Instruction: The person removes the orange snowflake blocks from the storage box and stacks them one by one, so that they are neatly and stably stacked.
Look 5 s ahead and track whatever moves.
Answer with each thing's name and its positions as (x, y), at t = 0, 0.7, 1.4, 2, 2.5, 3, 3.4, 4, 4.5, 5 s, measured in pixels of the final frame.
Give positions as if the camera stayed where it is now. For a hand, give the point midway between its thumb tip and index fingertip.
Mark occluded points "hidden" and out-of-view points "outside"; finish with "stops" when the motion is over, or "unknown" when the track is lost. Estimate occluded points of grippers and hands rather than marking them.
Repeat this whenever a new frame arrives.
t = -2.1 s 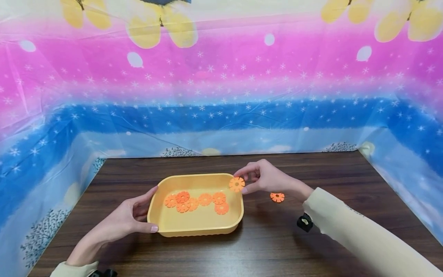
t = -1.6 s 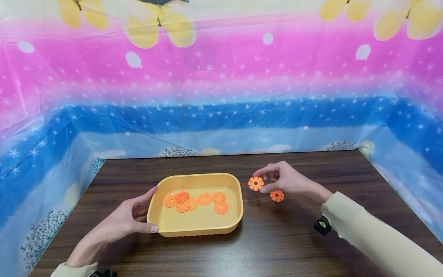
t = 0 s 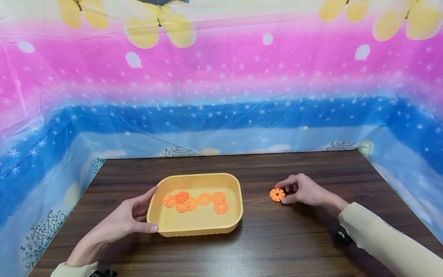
right hand: (272, 191) (271, 192) (271, 192) (271, 190) (265, 189) (261, 188) (257, 187) (238, 188) (219, 190) (202, 196)

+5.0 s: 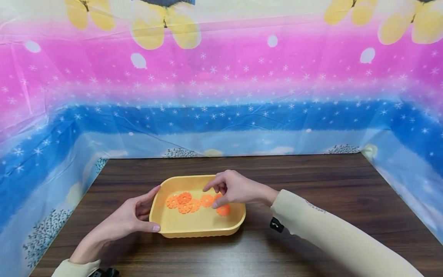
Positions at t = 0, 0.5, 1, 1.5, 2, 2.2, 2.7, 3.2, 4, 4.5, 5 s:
orange snowflake block: (194, 205) (194, 205) (194, 205) (194, 205) (195, 207) (194, 208) (192, 213) (193, 214) (195, 213) (194, 213) (193, 216)
right hand: (204, 197) (196, 200) (194, 204) (191, 203) (192, 206) (191, 205) (192, 207) (191, 209) stops

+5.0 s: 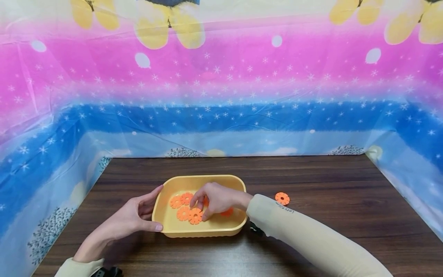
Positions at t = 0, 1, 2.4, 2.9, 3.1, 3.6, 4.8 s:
orange snowflake block: (195, 216) (196, 216) (201, 202) (214, 195) (221, 192) (237, 190) (277, 194)
right hand: (195, 211) (195, 213) (197, 199) (211, 191) (217, 189) (232, 188) (271, 191)

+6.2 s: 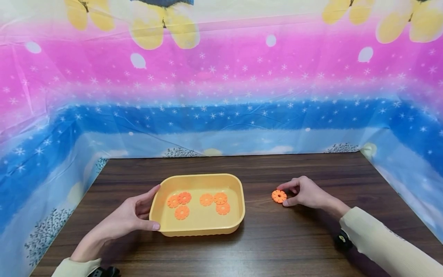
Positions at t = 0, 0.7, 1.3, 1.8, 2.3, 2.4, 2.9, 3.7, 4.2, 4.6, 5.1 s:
right hand: (273, 193) (273, 194) (272, 194) (272, 194) (272, 193) (272, 193) (265, 189) (236, 189) (219, 186) (207, 192) (201, 196)

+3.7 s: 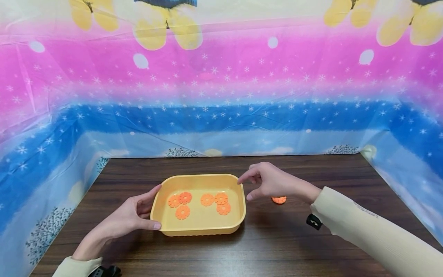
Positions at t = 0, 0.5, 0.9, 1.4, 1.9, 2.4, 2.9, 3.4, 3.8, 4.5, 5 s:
orange snowflake block: (207, 200) (207, 200) (207, 200) (207, 200) (207, 200) (207, 200) (205, 203) (201, 208) stops
right hand: (237, 189) (220, 187) (208, 192) (202, 196) (201, 200) (202, 199) (200, 202) (197, 206) stops

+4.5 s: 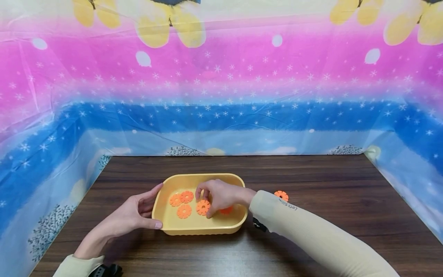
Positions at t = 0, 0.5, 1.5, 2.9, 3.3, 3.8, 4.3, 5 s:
orange snowflake block: (204, 207) (203, 207) (205, 201) (252, 189) (265, 189) (279, 192) (281, 195) (281, 196)
right hand: (200, 206) (201, 205) (202, 198) (246, 187) (260, 187) (273, 190) (276, 192) (275, 194)

